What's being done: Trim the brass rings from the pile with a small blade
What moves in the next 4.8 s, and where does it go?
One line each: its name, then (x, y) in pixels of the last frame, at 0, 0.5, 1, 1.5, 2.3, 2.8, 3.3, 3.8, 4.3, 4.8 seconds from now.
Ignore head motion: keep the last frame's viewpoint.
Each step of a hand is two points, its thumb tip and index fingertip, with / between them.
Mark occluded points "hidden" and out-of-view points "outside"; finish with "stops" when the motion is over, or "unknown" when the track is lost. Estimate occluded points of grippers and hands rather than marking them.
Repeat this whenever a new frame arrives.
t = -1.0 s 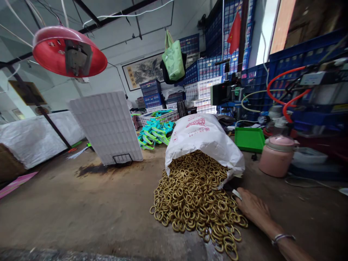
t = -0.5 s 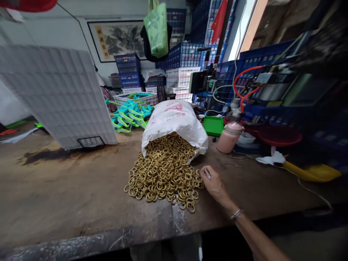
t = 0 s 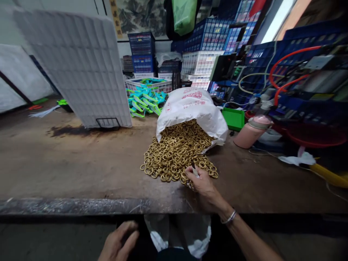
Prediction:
small blade with white handle: (195, 170) (177, 180) (173, 187) (173, 191) (165, 182) (165, 179) (183, 174) (181, 177) (175, 182) (177, 181)
brass ring: (190, 184) (170, 197) (164, 197) (165, 194) (157, 205) (152, 211) hidden hidden hidden hidden
brass ring: hidden hidden hidden hidden hidden hidden (175, 176) (170, 182) stops
left hand: (140, 229)/(141, 226) (166, 201)/(171, 195) (165, 197)/(165, 202) (164, 195)/(165, 201) (155, 196)/(158, 203) (154, 193)/(155, 203) (161, 182)/(162, 183) (169, 178)/(170, 184) (169, 185)/(170, 179) (169, 182)/(171, 186)
right hand: (186, 172)/(187, 175) (168, 191)/(170, 191) (164, 189)/(168, 198) (170, 193)/(168, 198) (171, 185)/(167, 182) (173, 183)/(169, 180) (176, 174)/(179, 181) (172, 178)/(173, 184) (173, 183)/(168, 181) (170, 180)/(171, 185)

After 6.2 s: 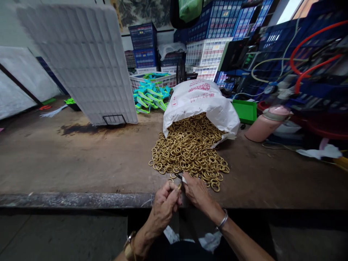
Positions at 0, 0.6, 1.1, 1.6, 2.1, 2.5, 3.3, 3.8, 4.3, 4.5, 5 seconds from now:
small blade with white handle: (182, 178) (174, 178) (185, 178) (185, 178) (183, 177) (177, 187) (176, 187) (174, 187) (170, 181) (170, 180) (180, 176)
brass ring: hidden (155, 201) hidden hidden hidden hidden hidden hidden (151, 208) (151, 205) hidden
brass ring: (179, 188) (157, 191) hidden hidden hidden hidden hidden hidden (153, 202) (154, 199) hidden
brass ring: hidden hidden (178, 177) (177, 183) (174, 185) (170, 186) (169, 186) (166, 190) (156, 193) (155, 196) hidden
left hand: (179, 186)/(178, 193) (157, 183)/(160, 185) (172, 181)/(171, 176) (177, 183)/(176, 187) (172, 184)/(175, 193) (169, 184)/(169, 189) (167, 186)/(167, 192) (168, 193)/(167, 200) (155, 189)/(157, 187) (153, 187)/(154, 193) (173, 191)/(174, 186)
right hand: (187, 184)/(182, 182) (180, 181)/(175, 177) (178, 178)/(180, 183) (176, 177)/(179, 185) (176, 179)/(178, 187) (183, 194)/(176, 192) (181, 193)/(174, 192) (182, 193)/(175, 189) (172, 184)/(172, 179) (173, 185)/(171, 179) (174, 181)/(174, 182)

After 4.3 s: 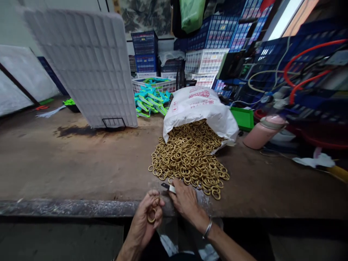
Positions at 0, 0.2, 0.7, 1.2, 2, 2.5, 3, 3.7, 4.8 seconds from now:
small blade with white handle: (170, 188) (170, 186) (181, 183) (181, 185) (174, 195) (174, 183) (171, 180) (168, 181) (175, 185)
brass ring: hidden hidden (172, 193) (172, 191) (168, 193) (165, 200) (155, 201) (152, 203) hidden
left hand: (156, 196)/(157, 194) (153, 194)/(154, 201) (173, 198)/(175, 193) (175, 192)/(173, 197) (170, 191)/(167, 195) (164, 199)/(166, 208) (155, 192)/(158, 195) (154, 189)/(155, 193) (165, 187)/(165, 195)
right hand: (172, 191)/(172, 186) (173, 191)/(171, 185) (174, 188)/(174, 189) (173, 187)/(174, 192) (180, 200)/(172, 199) (181, 189)/(176, 188) (175, 182)/(174, 181) (174, 185)/(168, 179) (168, 185)/(169, 191)

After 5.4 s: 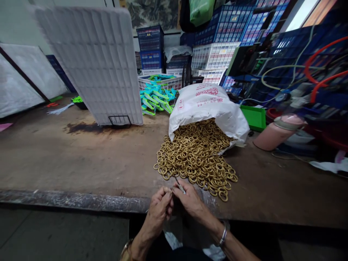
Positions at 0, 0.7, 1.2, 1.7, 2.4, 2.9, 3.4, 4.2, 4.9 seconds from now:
small blade with white handle: (181, 187) (175, 189) (168, 176) (174, 178) (186, 185) (187, 186) (180, 198) (166, 176) (181, 190)
brass ring: (171, 191) (169, 195) (158, 198) (158, 199) hidden hidden hidden hidden hidden
brass ring: hidden hidden hidden hidden (176, 193) (179, 195) (175, 198) (158, 198) hidden
left hand: (172, 191)/(171, 199) (171, 194)/(170, 204) (158, 191)/(161, 192) (161, 188)/(161, 191) (176, 194)/(179, 197) (181, 197)/(180, 205) (180, 195)/(177, 203) (157, 195)/(160, 194) (172, 191)/(172, 195)
right hand: (175, 187)/(173, 193) (183, 195)/(177, 192) (171, 178)/(170, 175) (181, 183)/(176, 181) (177, 189)/(178, 195) (181, 188)/(181, 195) (187, 205)/(179, 202) (169, 179)/(168, 175) (175, 188)/(176, 192)

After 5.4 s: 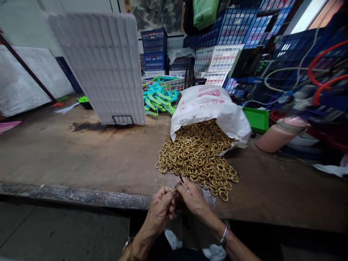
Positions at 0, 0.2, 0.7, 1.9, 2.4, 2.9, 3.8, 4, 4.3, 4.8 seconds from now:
small blade with white handle: (183, 183) (179, 192) (180, 183) (173, 168) (190, 180) (190, 182) (183, 188) (181, 188) (175, 176) (165, 169)
brass ring: hidden hidden hidden (155, 213) hidden hidden hidden hidden (168, 213) (160, 209)
brass ring: (175, 191) (172, 191) (179, 198) (157, 202) hidden hidden hidden hidden hidden hidden
brass ring: hidden hidden hidden (172, 174) (178, 182) (182, 186) (179, 186) (178, 187) (173, 187) (164, 191)
left hand: (174, 190)/(172, 196) (172, 188)/(172, 194) (175, 198)/(175, 205) (162, 189)/(163, 188) (177, 182)/(177, 183) (182, 188)/(184, 189) (181, 183)/(179, 186) (180, 186)/(178, 191) (173, 189)/(175, 195) (163, 186)/(167, 185)
right hand: (178, 184)/(177, 189) (182, 195)/(177, 195) (185, 187)/(180, 185) (173, 171)/(170, 172) (180, 181)/(181, 188) (183, 181)/(186, 191) (189, 193)/(182, 191) (189, 192)/(183, 189) (181, 180)/(177, 177) (172, 171)/(168, 170)

